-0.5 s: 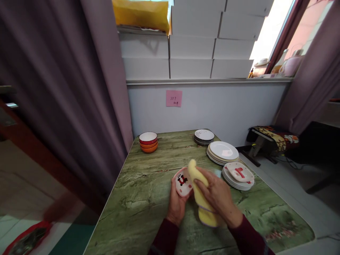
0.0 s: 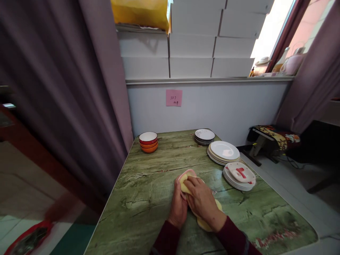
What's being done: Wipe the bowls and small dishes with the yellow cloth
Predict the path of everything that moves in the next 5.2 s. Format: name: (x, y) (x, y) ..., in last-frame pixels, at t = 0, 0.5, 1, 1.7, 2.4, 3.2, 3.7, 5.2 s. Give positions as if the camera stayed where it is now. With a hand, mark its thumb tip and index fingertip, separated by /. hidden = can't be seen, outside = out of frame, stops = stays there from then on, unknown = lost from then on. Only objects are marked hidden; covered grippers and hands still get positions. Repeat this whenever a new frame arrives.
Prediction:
yellow cloth: (187, 186) (212, 206) (194, 212) (189, 188) (197, 204) (198, 201) (192, 182) (198, 198)
small pink square dish with cartoon print: (187, 181) (186, 183) (189, 182) (185, 184) (181, 186) (188, 182) hidden (184, 182)
left hand: (179, 181)/(186, 173) (176, 179)/(185, 174) (183, 181)/(192, 177) (192, 189)/(188, 182) (182, 183)/(184, 180) (189, 184)/(191, 180) (189, 189)/(190, 183) (187, 183)/(187, 176)
right hand: (189, 192)/(183, 187) (206, 190)/(200, 178) (192, 195)/(186, 189) (204, 197)/(188, 187) (197, 188)/(195, 174) (197, 180)/(198, 178) (199, 185)/(193, 174) (193, 182)/(195, 178)

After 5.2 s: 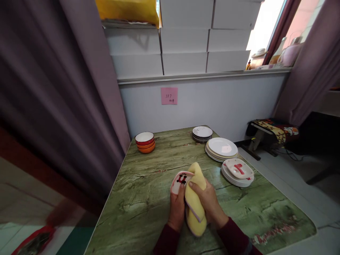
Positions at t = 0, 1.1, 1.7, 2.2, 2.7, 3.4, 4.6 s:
yellow cloth: (195, 198) (202, 198) (196, 200) (201, 186) (197, 199) (202, 193) (204, 197)
small pink square dish with cartoon print: (181, 183) (188, 184) (183, 184) (191, 191) (184, 183) (172, 186) (177, 186)
left hand: (184, 184)/(184, 177) (191, 188)/(192, 183) (187, 186)/(188, 180) (192, 190)/(192, 188) (188, 187)/(190, 182) (159, 183)/(171, 177) (165, 182)/(175, 177)
right hand: (190, 183)/(192, 178) (198, 180)/(199, 177) (192, 182)/(194, 177) (203, 184)/(198, 176) (194, 182)/(195, 177) (204, 173)/(206, 168) (199, 184)/(198, 174)

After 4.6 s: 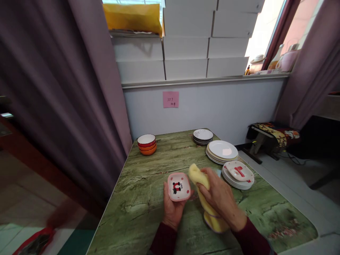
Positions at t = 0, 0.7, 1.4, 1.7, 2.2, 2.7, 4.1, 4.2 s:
yellow cloth: (205, 197) (200, 216) (185, 187) (189, 191) (192, 202) (187, 187) (192, 183) (189, 186)
small pink square dish with cartoon print: (178, 186) (178, 185) (182, 196) (179, 191) (183, 186) hidden hidden hidden
left hand: (167, 182)/(176, 177) (169, 182)/(180, 179) (178, 184)/(183, 180) (176, 184)/(180, 178) (177, 183)/(184, 180) (190, 194)/(187, 187) (190, 191)/(190, 189) (191, 192)/(189, 188)
right hand: (200, 184)/(199, 175) (185, 198)/(181, 194) (185, 185)/(178, 175) (186, 180)/(187, 172) (190, 182)/(191, 181) (195, 189)/(188, 181) (200, 186)/(194, 177) (198, 188)/(191, 178)

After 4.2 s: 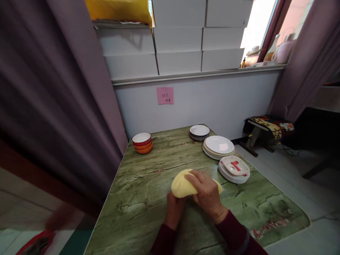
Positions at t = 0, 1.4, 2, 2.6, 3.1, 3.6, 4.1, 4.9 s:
yellow cloth: (184, 184) (196, 191) (197, 204) (192, 212) (197, 219) (191, 208) (212, 211) (201, 224)
small pink square dish with cartoon print: hidden (173, 185) (177, 187) (180, 188) (178, 183) (178, 189) (176, 187) (181, 186)
left hand: (187, 190)/(186, 185) (158, 182)/(170, 173) (166, 180)/(177, 177) (173, 180)/(185, 179) (168, 180)/(182, 181) (175, 182)/(184, 176) (165, 181)/(176, 177) (171, 180)/(187, 185)
right hand: (193, 186)/(186, 177) (194, 176)/(194, 168) (198, 197)/(191, 192) (185, 195)/(177, 188) (186, 199)/(176, 191) (189, 190)/(184, 180) (199, 190)/(192, 188) (189, 207)/(178, 199)

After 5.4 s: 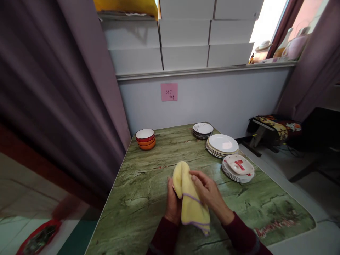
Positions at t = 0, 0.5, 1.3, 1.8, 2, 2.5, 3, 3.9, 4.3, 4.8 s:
yellow cloth: (190, 198) (192, 188) (188, 189) (202, 189) (196, 172) (194, 185) (197, 181) (192, 163) (195, 163) (196, 164)
small pink square dish with cartoon print: (183, 185) (181, 188) (184, 184) (181, 185) (184, 189) (186, 196) (187, 189) (182, 166) (183, 165) (185, 164)
left hand: (174, 177)/(187, 173) (174, 178)/(183, 172) (181, 181)/(184, 174) (171, 177)/(182, 174) (178, 180)/(184, 174) (188, 191)/(188, 179) (188, 184)/(190, 177) (186, 167)/(187, 167) (188, 164)/(188, 163) (186, 167)/(187, 166)
right hand: (192, 178)/(190, 172) (191, 187)/(191, 170) (193, 195)/(186, 182) (202, 184)/(198, 171) (196, 185)/(198, 167) (193, 185)/(195, 181) (197, 179)/(196, 177) (192, 165)/(192, 161) (193, 162)/(194, 160) (195, 166)/(197, 160)

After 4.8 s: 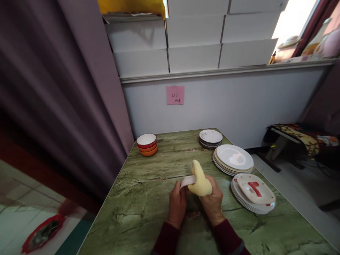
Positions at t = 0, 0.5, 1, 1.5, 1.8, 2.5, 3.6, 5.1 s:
yellow cloth: (200, 183) (196, 184) (195, 190) (196, 184) stops
small pink square dish with cartoon print: (187, 182) (181, 181) (183, 188) (182, 182) (185, 183) (181, 182) (185, 182) (185, 182)
right hand: (199, 186)/(201, 178) (192, 183)/(195, 182) (196, 191)/(198, 182) (193, 184)/(196, 181) (200, 188)/(201, 180) (192, 183)/(195, 181) (198, 189)/(199, 181) (195, 184)/(197, 183)

